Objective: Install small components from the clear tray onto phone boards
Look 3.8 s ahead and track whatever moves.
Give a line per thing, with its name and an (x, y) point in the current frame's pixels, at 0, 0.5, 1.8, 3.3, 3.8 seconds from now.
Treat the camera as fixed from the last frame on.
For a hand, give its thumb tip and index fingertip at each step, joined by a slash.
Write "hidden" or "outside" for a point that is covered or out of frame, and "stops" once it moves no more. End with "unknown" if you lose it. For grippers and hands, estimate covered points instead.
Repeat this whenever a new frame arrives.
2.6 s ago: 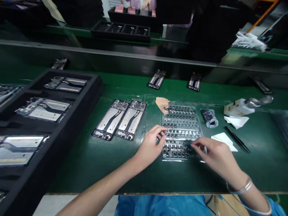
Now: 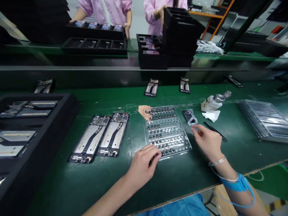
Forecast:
open phone frame with circuit board: (152, 88) (152, 88) (152, 88) (158, 161) (160, 180)
left hand: (159, 154)/(160, 161) (160, 155)/(159, 162) (152, 142)/(151, 148) (157, 155)/(155, 159) (148, 149)/(152, 148)
right hand: (192, 129)/(192, 128) (193, 123)/(194, 123) (161, 146)/(154, 141) (166, 135)/(162, 129) (164, 142)/(162, 149)

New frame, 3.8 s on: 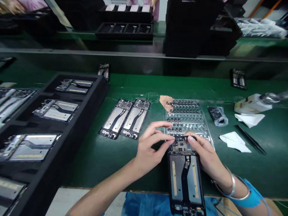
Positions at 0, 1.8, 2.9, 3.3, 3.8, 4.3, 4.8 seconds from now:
open phone frame with circuit board: (185, 175) (211, 169) (212, 165) (199, 164) (195, 163) (189, 168) (189, 169)
black tweezers: (251, 139) (251, 139) (251, 139) (251, 139) (251, 139) (275, 136) (267, 135)
small black component: (174, 139) (167, 130) (168, 132) (168, 132) hidden hidden hidden
left hand: (171, 140)/(176, 141) (164, 128)/(164, 132) (166, 130)/(165, 133) (167, 130)/(166, 134) (181, 152)/(177, 155) (183, 153)/(177, 155) (184, 155)/(178, 157)
right hand: (187, 138)/(184, 144) (210, 154)/(198, 163) (211, 158)/(201, 166) (199, 139)/(195, 148) (194, 136)/(187, 138) (265, 137)/(271, 134) (256, 132)/(257, 132)

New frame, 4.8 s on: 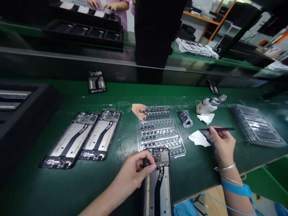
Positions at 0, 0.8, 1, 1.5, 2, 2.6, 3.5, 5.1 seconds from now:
black tweezers: (217, 129) (213, 143) (193, 155) (176, 161) (192, 172) (189, 160) (181, 144) hidden
white wiping cloth: (199, 139) (189, 143) (165, 177) (160, 163) (159, 165) (162, 163) (164, 164) hidden
right hand: (211, 128)/(212, 127) (208, 143)/(208, 141) (184, 156)/(185, 155) (168, 157)/(164, 156) (174, 162)/(172, 160) (176, 157)/(178, 153) (176, 145)/(177, 143) unknown

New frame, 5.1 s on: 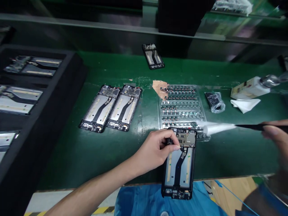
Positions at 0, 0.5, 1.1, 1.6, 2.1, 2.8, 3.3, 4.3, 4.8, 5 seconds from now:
open phone frame with circuit board: (179, 163) (180, 164) (184, 164) (187, 176) (189, 173) (182, 171) (178, 174) (173, 159) hidden hidden
black tweezers: hidden (211, 144) (208, 136) (199, 140) (201, 139) (201, 140) (200, 142) (221, 147) (242, 137) (254, 131)
left hand: (179, 147)/(178, 151) (180, 147)/(177, 151) (182, 144)/(177, 145) (171, 143)/(179, 144) (171, 145)/(179, 144) (183, 147)/(180, 140) (180, 141)/(177, 137) (166, 137)/(197, 147) (166, 124)/(175, 110) (160, 121)/(157, 100)

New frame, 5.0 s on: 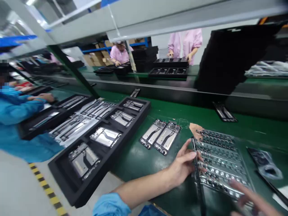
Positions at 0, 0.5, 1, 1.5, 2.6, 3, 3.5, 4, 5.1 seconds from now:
open phone frame with circuit board: (198, 175) (227, 124) (272, 111) outside stops
open phone frame with circuit board: (224, 112) (224, 112) (224, 112) (239, 112) (211, 208) (210, 209) (207, 210) stops
small black component: hidden hidden hidden hidden hidden hidden (209, 176) (215, 182) (211, 183)
left hand: (196, 155)/(193, 140) (195, 151)/(195, 139) (195, 152)/(201, 147) (194, 151)/(200, 147) (207, 192)/(199, 168) (206, 182)/(204, 178) (204, 174)/(205, 179) (209, 179)/(207, 188) (213, 181)/(208, 190)

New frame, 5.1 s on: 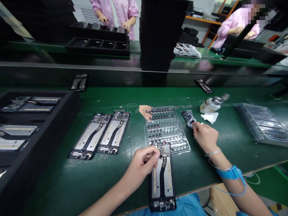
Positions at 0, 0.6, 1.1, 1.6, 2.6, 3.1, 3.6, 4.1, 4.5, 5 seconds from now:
open phone frame with circuit board: (162, 176) (162, 176) (162, 176) (162, 176) (162, 176) (162, 176) (166, 179) (168, 184) (170, 180) (166, 178)
small black component: (160, 155) (159, 155) (159, 151) (158, 150) (159, 152) (159, 150) (154, 146) hidden hidden hidden
left hand: (161, 153)/(159, 163) (160, 151)/(157, 161) (158, 148)/(157, 157) (158, 148)/(158, 157) (160, 152)/(160, 159) (159, 149)/(157, 158) (151, 144)/(152, 146) (154, 156)/(159, 155) (157, 154)/(159, 145) (163, 160)/(162, 152)
right hand: (195, 125)/(195, 126) (191, 126)/(192, 127) (164, 152)/(160, 153) (164, 153)/(159, 153) (160, 152)/(163, 151) (172, 162)/(178, 166) (171, 164)/(176, 165) (173, 168)/(177, 168) (176, 166)/(180, 165) (163, 148)/(167, 150)

